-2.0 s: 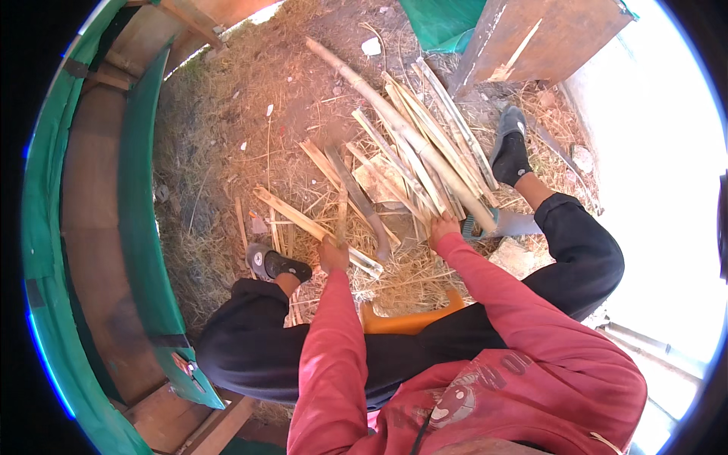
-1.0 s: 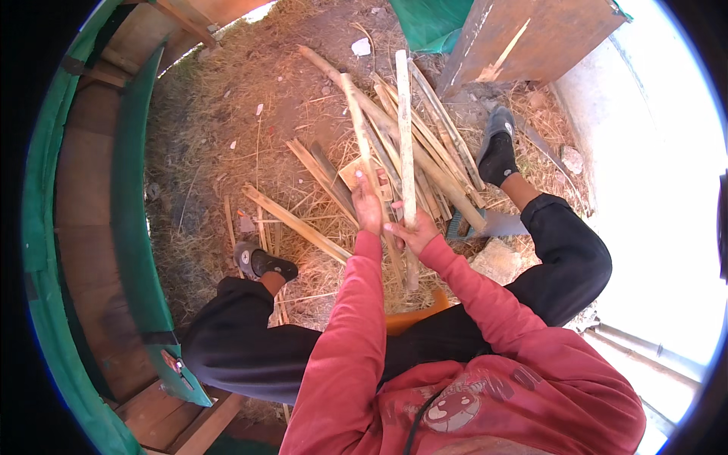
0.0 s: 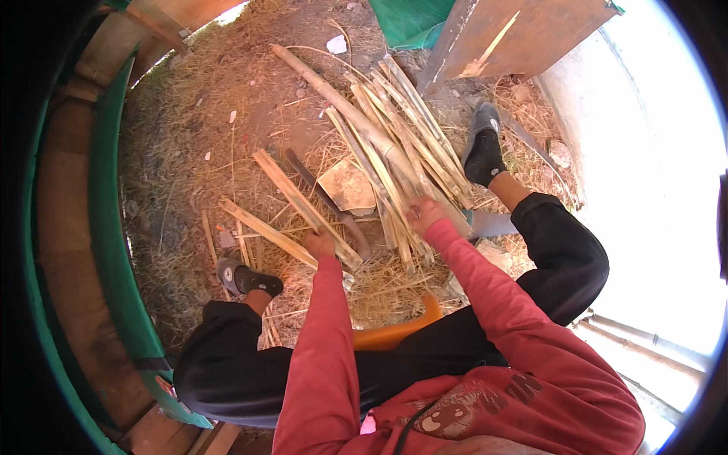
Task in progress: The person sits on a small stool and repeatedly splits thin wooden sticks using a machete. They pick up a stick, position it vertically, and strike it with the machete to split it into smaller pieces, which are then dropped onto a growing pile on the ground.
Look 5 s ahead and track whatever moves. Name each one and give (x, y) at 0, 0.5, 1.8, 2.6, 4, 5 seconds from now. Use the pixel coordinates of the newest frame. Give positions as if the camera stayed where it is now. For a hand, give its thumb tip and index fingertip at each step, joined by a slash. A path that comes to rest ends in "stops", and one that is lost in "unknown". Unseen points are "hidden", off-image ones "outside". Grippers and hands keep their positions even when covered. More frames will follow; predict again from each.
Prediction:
machete: (328, 200) (328, 200) (260, 148) (245, 195) (236, 198) (221, 196)
long thick bamboo pole: (373, 133) (373, 133) (373, 133) (373, 133) (373, 133) (355, 101)
wide bamboo stick: (307, 209) (265, 214) (235, 186) (241, 185) (157, 349) (119, 306)
left hand: (319, 222)/(313, 225) (258, 219)/(256, 211) (273, 163)/(269, 159) (275, 160)/(268, 163) (272, 261)/(281, 244) (277, 262)/(258, 252)
right hand: (403, 211)/(408, 200) (336, 248)/(337, 236) (330, 271)/(330, 242) (301, 263)/(321, 249) (289, 277)/(304, 265) (388, 165)/(396, 163)

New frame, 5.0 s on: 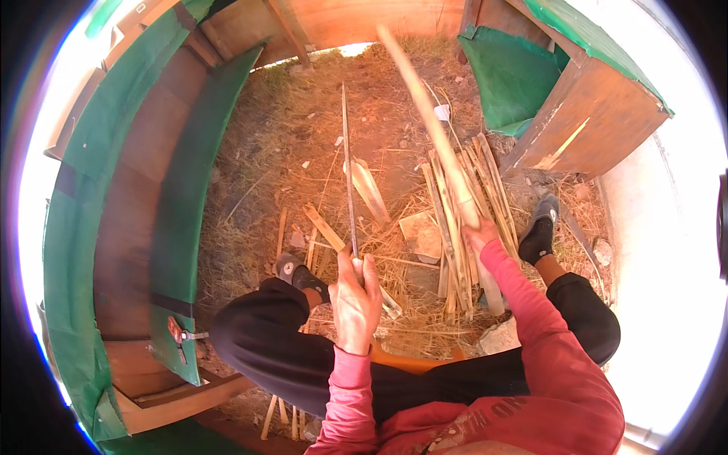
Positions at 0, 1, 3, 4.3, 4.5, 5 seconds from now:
machete: (350, 193) (366, 205) (374, 231) (378, 233) (382, 240) (387, 248)
long thick bamboo pole: (449, 165) (587, 103) (491, 161) (433, 249) (441, 251) (426, 224)
wide bamboo stick: (369, 191) (374, 197) (369, 172) (356, 167) (370, 170) (357, 189)
left hand: (368, 259)/(353, 248) (380, 259)/(371, 273) (383, 242)/(377, 252) (388, 251)/(384, 255) (392, 258)/(386, 261) (327, 167)/(353, 174)
right hand: (459, 224)/(465, 225) (554, 115)/(544, 98) (474, 212)/(475, 209) (458, 300)/(476, 285) (407, 202)/(432, 183) (368, 173)/(367, 182)

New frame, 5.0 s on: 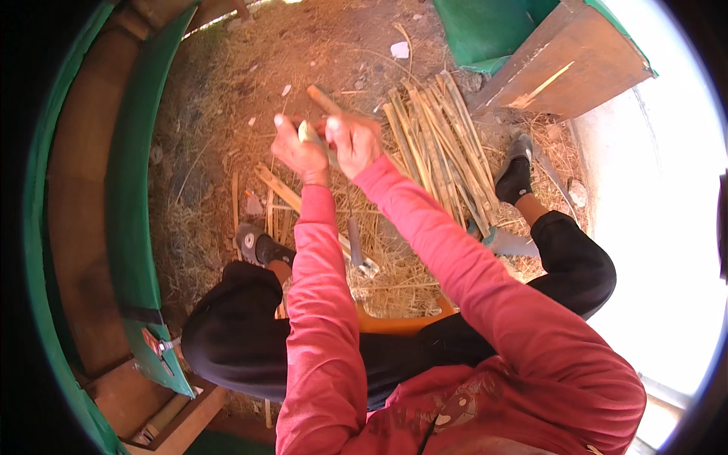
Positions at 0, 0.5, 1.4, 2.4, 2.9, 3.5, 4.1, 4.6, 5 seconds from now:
machete: (351, 222) (351, 222) (351, 222) (351, 222) (351, 222) (370, 207) (388, 192) (313, 178) (310, 168)
long thick bamboo pole: (392, 165) (392, 165) (392, 165) (410, 182) stops
wide bamboo stick: (318, 136) (371, 174) (451, 103) hidden hidden hidden hidden hidden hidden
bamboo stick with knotted end: (293, 201) (293, 201) (293, 201) (309, 224) (311, 151) (276, 179) (293, 132) (302, 125) (302, 129)
left hand: (279, 115)/(311, 119) (169, 204)/(192, 186) (435, 15)/(414, 25) (341, 231)/(317, 236) (394, 231)/(364, 217) (238, 138)/(236, 121) (268, 124)/(259, 111) (288, 116)/(278, 119) (289, 120)/(279, 123)
right hand: (332, 116)/(330, 127) (514, 193)/(489, 189) (591, 188)/(570, 181) (434, 228)/(432, 229) (346, 206)/(353, 192) (362, 247)/(373, 220) (396, 241)/(400, 232) (356, 234)/(370, 226) (353, 226)/(372, 217)

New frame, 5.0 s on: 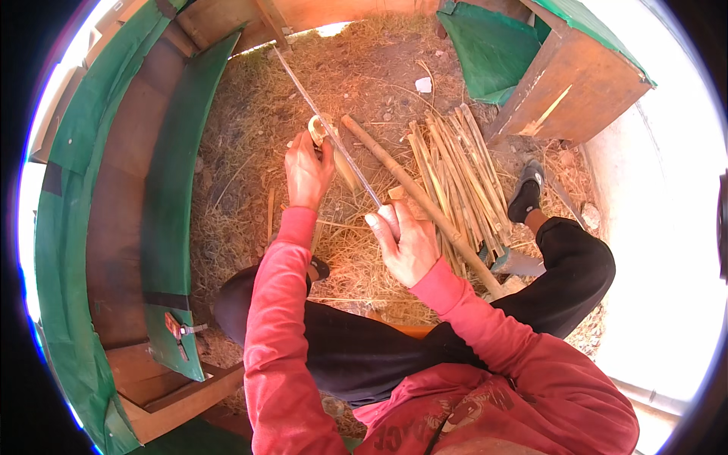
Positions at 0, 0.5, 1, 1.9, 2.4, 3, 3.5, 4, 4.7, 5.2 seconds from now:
machete: (344, 154) (346, 152) (337, 155) (337, 157) (337, 139) (335, 145) (332, 158) (331, 155) (330, 155) (321, 164)
left hand: (325, 141)/(317, 143) (325, 144)/(320, 142) (325, 147)/(319, 146) (328, 147)/(320, 147) (322, 151)/(318, 144) (325, 151)/(319, 143) (326, 152)/(321, 143) (325, 151)/(320, 146) (325, 152)/(318, 148) (344, 230)/(339, 220)
right hand: (372, 221)/(387, 216) (374, 220)/(390, 217) (364, 223)/(378, 217) (363, 225)/(379, 215) (372, 223)/(379, 227) (365, 229)/(379, 222) (360, 226)/(374, 223) (361, 228)/(374, 214) (360, 230)/(374, 222) (372, 216)/(370, 198)

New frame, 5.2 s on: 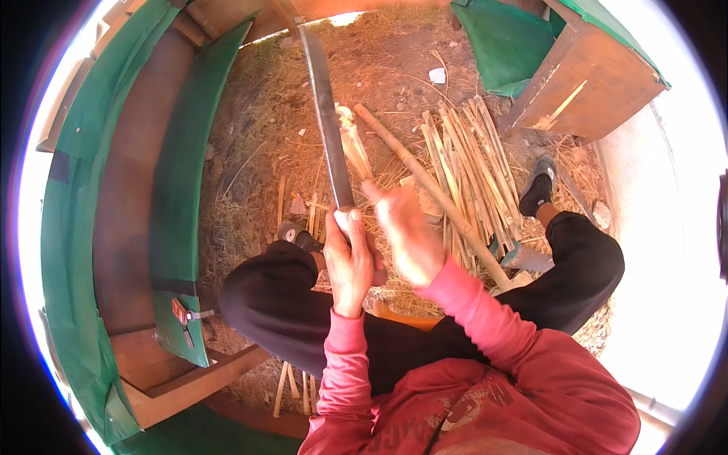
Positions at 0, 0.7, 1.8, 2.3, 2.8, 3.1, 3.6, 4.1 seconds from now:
machete: (333, 148) (302, 138) (321, 140) (314, 148) (328, 153) (331, 157) (344, 171) (356, 187)
long thick bamboo pole: (437, 193) (431, 120) (500, 113) (616, 53) (489, 117) (515, 53) (529, 97) (443, 183)
bamboo stick with knotted end: (354, 143) (336, 139) (345, 139) (344, 141) (340, 134) (340, 135) (335, 129) (346, 127)
left hand: (356, 216)/(351, 206) (327, 203)/(316, 214) (343, 176)/(330, 188) (328, 192)/(318, 205) (349, 189)/(338, 200) (348, 188)/(337, 201) (357, 192)/(347, 207) (366, 201)/(353, 210)
right hand: (384, 203)/(382, 185) (462, 202)/(468, 189) (535, 180)/(532, 164) (591, 22)/(576, 16) (510, 189)/(511, 185) (497, 107)/(500, 103) (511, 120)/(512, 117) (469, 227)/(471, 223)

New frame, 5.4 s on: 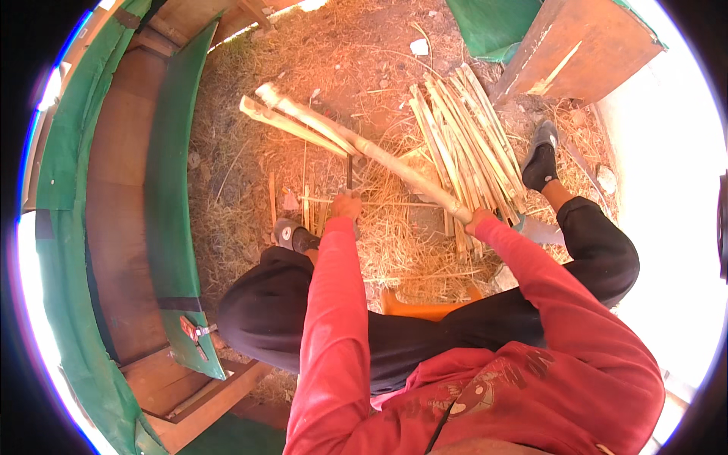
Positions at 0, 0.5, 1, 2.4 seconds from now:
machete: (349, 176) (349, 179) (346, 177) (388, 199)
long thick bamboo pole: (415, 180) (418, 118) (418, 188) (440, 169)
bamboo stick with knotted end: (301, 125) (308, 139) (329, 90) (387, 150)
left hand: (355, 191)/(350, 204) (349, 203)/(342, 207) (346, 200)/(337, 206) (143, 224)/(162, 199)
right hand: (462, 226)/(467, 221) (447, 196)/(451, 187) (462, 239)/(468, 238) (582, 188)/(569, 180)

